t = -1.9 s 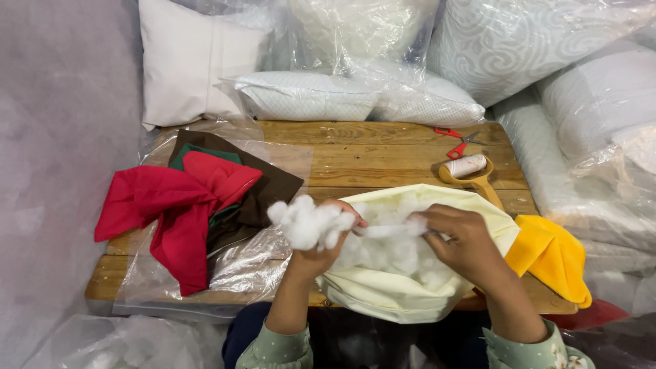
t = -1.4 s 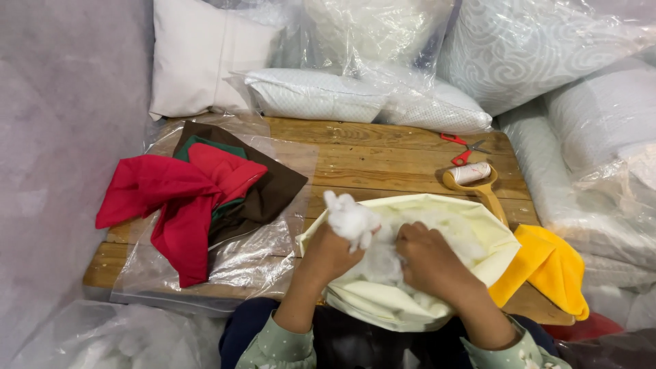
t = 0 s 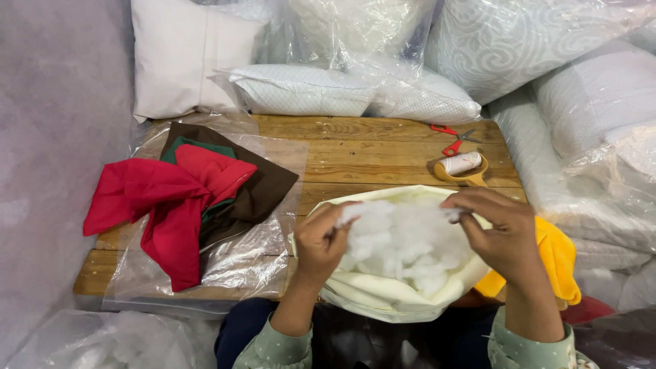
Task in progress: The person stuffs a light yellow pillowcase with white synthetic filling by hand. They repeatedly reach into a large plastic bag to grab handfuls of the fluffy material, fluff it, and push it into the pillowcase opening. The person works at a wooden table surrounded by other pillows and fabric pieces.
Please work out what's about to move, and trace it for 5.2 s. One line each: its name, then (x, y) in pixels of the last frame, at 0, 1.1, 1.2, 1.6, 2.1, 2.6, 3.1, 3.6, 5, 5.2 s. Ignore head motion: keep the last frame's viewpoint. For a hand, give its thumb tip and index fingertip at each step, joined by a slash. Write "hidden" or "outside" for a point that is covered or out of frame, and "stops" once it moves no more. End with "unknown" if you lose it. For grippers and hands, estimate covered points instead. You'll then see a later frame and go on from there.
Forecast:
handful of white filling: (384, 217) (388, 235) (387, 235) (376, 244) (363, 235) (389, 238) (375, 230) (379, 239) (397, 257) hidden
left hand: (355, 217)/(359, 212) (380, 247)/(385, 224) (379, 259)/(381, 222) (380, 255)/(378, 242) (366, 228)/(355, 194) (386, 258)/(388, 219) (361, 218)/(372, 183) (365, 225)/(386, 218) (369, 260)/(392, 237) (310, 226)/(332, 194)
right hand: (454, 209)/(443, 209) (389, 261)/(390, 243) (399, 256)/(392, 230) (389, 247)/(377, 230) (399, 259)/(398, 208) (406, 224)/(409, 222) (376, 255)/(383, 219) (383, 254)/(394, 239) (411, 252)/(400, 248) (508, 191)/(495, 198)

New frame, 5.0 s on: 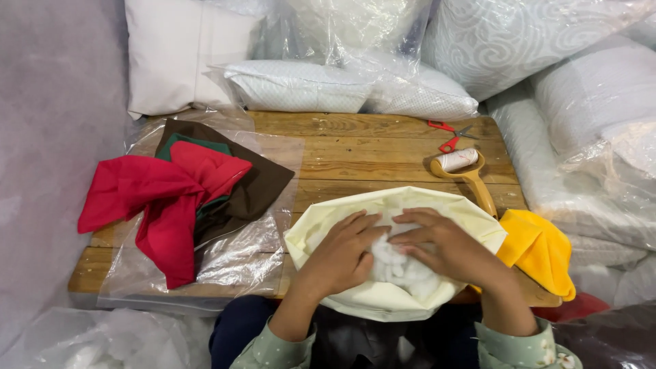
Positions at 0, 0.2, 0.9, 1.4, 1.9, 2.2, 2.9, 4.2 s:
light yellow pillowcase: (394, 254) (394, 254) (392, 262) (402, 253) (386, 246) (390, 257) (404, 229) (402, 247)
left hand: (364, 254)/(387, 232) (303, 220)/(325, 188) (321, 241)/(323, 221) (296, 208)/(290, 181) (298, 204)/(303, 204) (275, 215)/(319, 180) (249, 213)/(276, 175) (333, 230)/(341, 194)
right hand: (406, 246)/(395, 242) (502, 185)/(490, 192) (464, 227)/(448, 204) (518, 195)/(521, 169) (480, 214)/(471, 185) (501, 203)/(477, 170) (584, 201)/(552, 143) (377, 267)/(367, 256)

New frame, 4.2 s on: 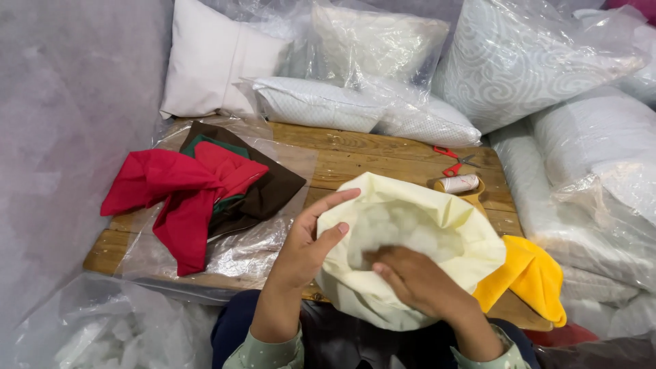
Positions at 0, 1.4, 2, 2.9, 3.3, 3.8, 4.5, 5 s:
handful of white filling: hidden hidden hidden (120, 368) (94, 365) (323, 230) (349, 192) (385, 215)
left hand: (347, 225)/(357, 193) (242, 287)/(221, 270) outside outside outside (318, 307)/(249, 228) (370, 219)/(361, 189) (380, 220)/(379, 206)
right hand: (381, 267)/(372, 258) (377, 262)/(365, 252) outside/(103, 347) (146, 358)/(115, 347) (132, 345)/(119, 333) (333, 254)/(331, 230) (429, 228)/(421, 218) (421, 247)/(407, 185)

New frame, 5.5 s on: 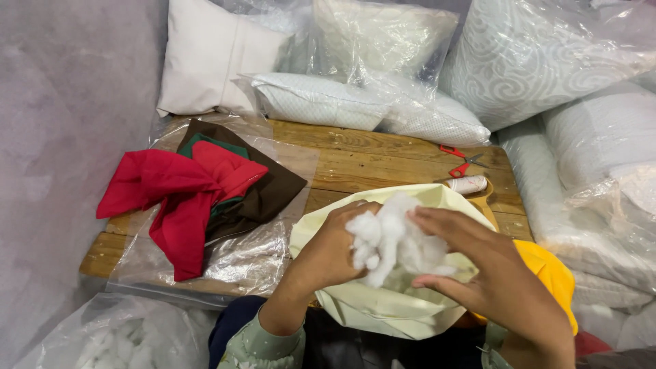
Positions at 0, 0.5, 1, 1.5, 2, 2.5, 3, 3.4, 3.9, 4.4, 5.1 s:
handful of white filling: (390, 241) (336, 232) (370, 238) (375, 252) (334, 238) (373, 241) (351, 246) (367, 237) (372, 236) (347, 237) (375, 237)
left hand: (374, 250)/(386, 232) (343, 246)/(325, 240) (365, 249)/(354, 237) (365, 258)/(355, 249) (348, 250)/(342, 227) (375, 259)/(385, 210) (360, 252)/(363, 231) (365, 244)/(382, 214) (386, 245)/(383, 204) (360, 233)/(360, 222) (360, 248)/(387, 201)
right hand: (415, 283)/(412, 218) (461, 237)/(460, 236) (414, 247)/(416, 202) (430, 230)/(423, 235) (431, 239)/(427, 235) (415, 235)/(415, 204) (467, 215)/(459, 217) (429, 236)/(423, 219) (416, 242)/(417, 220) (485, 234)/(458, 216) (414, 253)/(416, 213)

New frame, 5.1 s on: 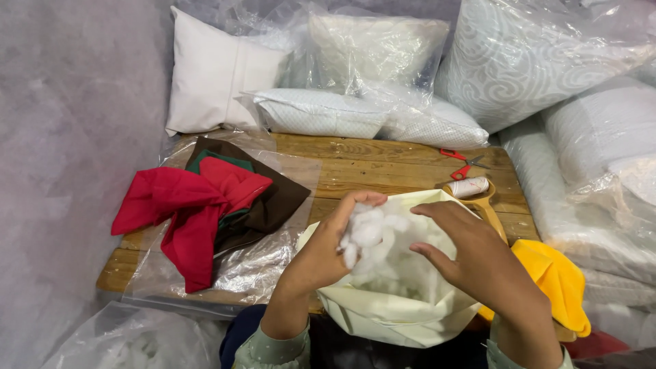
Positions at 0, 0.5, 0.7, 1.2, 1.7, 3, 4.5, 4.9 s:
handful of white filling: (371, 236) (382, 260) (381, 259) (366, 245) (392, 247) (378, 246) (395, 253) (404, 227)
left hand: (358, 248)/(381, 201) (399, 264)/(412, 222) (403, 276)/(408, 232) (356, 257)/(361, 220) (376, 256)/(394, 197) (392, 259)/(381, 188) (367, 274)/(419, 214) (332, 246)/(373, 199)
right hand: (410, 251)/(411, 213) (410, 247)/(402, 241) (426, 241)/(417, 237) (488, 229)/(478, 229) (436, 237)/(427, 225) (403, 263)/(402, 213) (416, 249)/(399, 243) (492, 216)/(487, 213)

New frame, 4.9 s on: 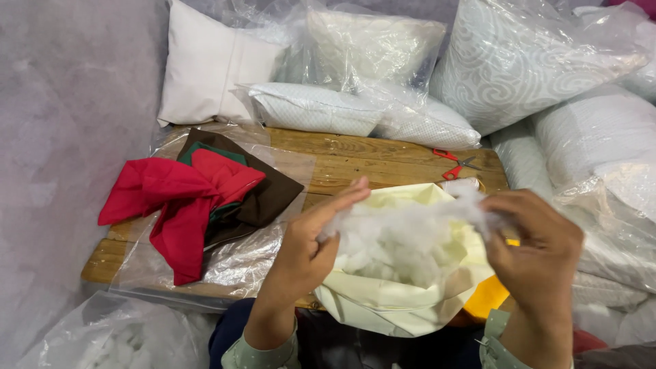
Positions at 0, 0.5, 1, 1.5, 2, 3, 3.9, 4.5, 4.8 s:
light yellow pillowcase: (400, 262) (400, 262) (400, 262) (402, 265) (418, 231) (415, 234) (405, 241) stops
handful of white filling: (400, 223) (386, 243) (391, 241) hidden hidden hidden hidden hidden hidden
left hand: (327, 241)/(370, 194) (355, 259)/(368, 208) (331, 233)/(315, 188) (325, 232)/(327, 218) (285, 195)/(291, 188) (314, 219)/(320, 183) (399, 239)/(389, 225) (375, 232)/(391, 206) (380, 245)/(389, 213)
right hand: (486, 214)/(481, 211) (407, 245)/(400, 237) (482, 217)/(476, 195) (464, 224)/(456, 239) (526, 185)/(518, 186) (511, 176)/(506, 176) (411, 233)/(408, 210) (417, 233)/(409, 207) (428, 221)/(426, 193)

